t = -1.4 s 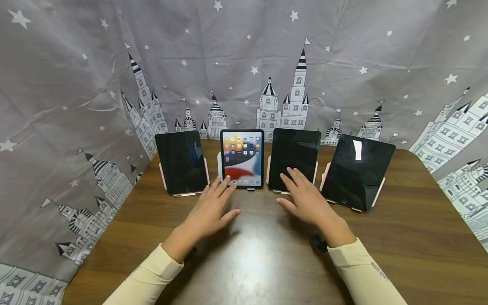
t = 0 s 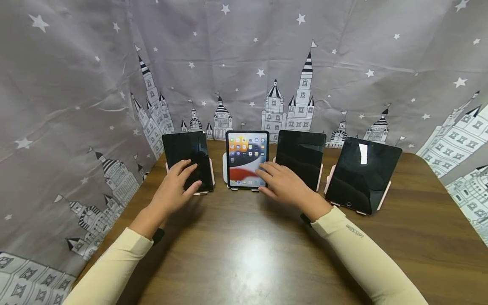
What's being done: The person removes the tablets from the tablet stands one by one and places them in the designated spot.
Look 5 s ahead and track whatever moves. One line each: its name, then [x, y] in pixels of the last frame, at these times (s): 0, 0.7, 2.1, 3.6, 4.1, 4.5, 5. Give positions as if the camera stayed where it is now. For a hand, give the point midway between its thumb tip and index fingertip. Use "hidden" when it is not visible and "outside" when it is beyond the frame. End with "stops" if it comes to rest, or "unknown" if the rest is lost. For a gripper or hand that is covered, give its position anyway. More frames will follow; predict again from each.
left hand: [197, 174] [172, 160] [164, 151] [162, 147] [161, 150] stops
right hand: [258, 180] [237, 169] [210, 152] [204, 146] stops

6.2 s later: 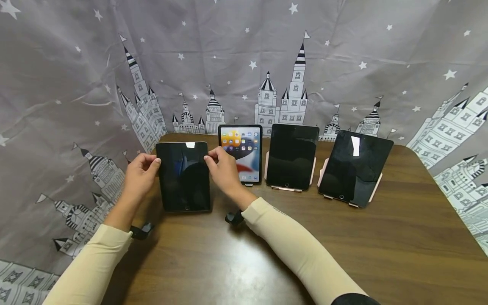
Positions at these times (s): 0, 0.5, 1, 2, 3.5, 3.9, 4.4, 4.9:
black tablet with dark screen: [185, 177] [186, 191] [184, 204] [180, 218] [179, 227] [180, 229] [178, 232] [177, 232]
left hand: [157, 159] [161, 171] [162, 182] [162, 195] [164, 207] stops
right hand: [207, 156] [209, 170] [208, 182] [206, 196] [206, 206] [207, 208] stops

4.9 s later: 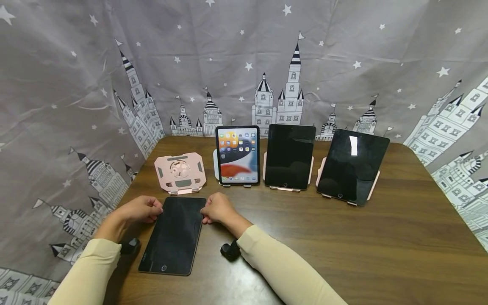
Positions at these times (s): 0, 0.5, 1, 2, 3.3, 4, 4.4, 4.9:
left hand: [161, 213] [161, 213] [161, 209] [204, 160] [218, 141] [217, 142] stops
right hand: [204, 213] [203, 213] [203, 211] [254, 154] [258, 140] stops

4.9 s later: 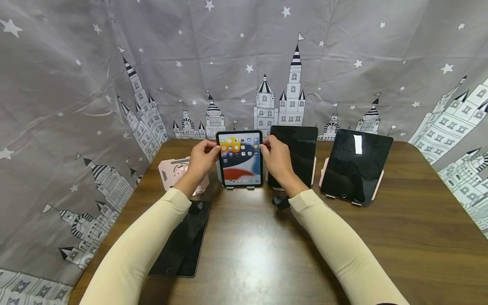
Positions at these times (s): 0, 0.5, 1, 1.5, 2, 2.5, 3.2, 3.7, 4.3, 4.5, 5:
tablet with lit screen: [240, 159] [239, 160] [239, 166] [239, 174] [238, 181] [237, 190] [232, 204] [232, 212] [230, 221] [230, 223] [229, 229]
left hand: [219, 147] [217, 148] [216, 152] [216, 160] [214, 165] [214, 173] [210, 185] [210, 192] [210, 200] [209, 202] [209, 209]
right hand: [262, 144] [261, 145] [262, 149] [262, 156] [261, 163] [260, 170] [256, 183] [256, 192] [256, 201] [256, 203] [254, 210]

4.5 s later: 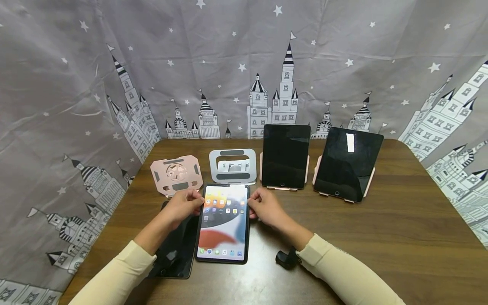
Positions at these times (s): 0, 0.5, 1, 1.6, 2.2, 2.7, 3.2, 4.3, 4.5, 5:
tablet with lit screen: [224, 223] [223, 229] [222, 234] [221, 237] stops
left hand: [203, 202] [202, 209] [202, 214] [201, 218] stops
right hand: [250, 203] [248, 210] [248, 214] [247, 216] stops

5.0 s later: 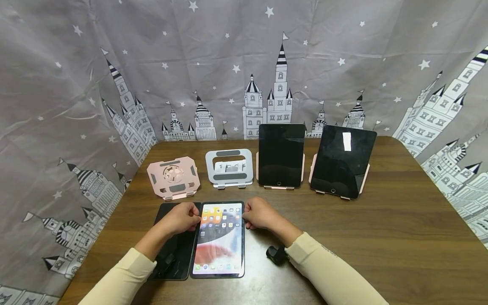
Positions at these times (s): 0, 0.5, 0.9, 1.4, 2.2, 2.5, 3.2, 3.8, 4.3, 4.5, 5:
left hand: [199, 220] [199, 220] [208, 209] [239, 176] [259, 143] [259, 139] [260, 141] [260, 140] [260, 141] [259, 140] [256, 144]
right hand: [247, 218] [246, 218] [256, 206] [288, 173] [311, 142] [309, 138] [306, 139] stops

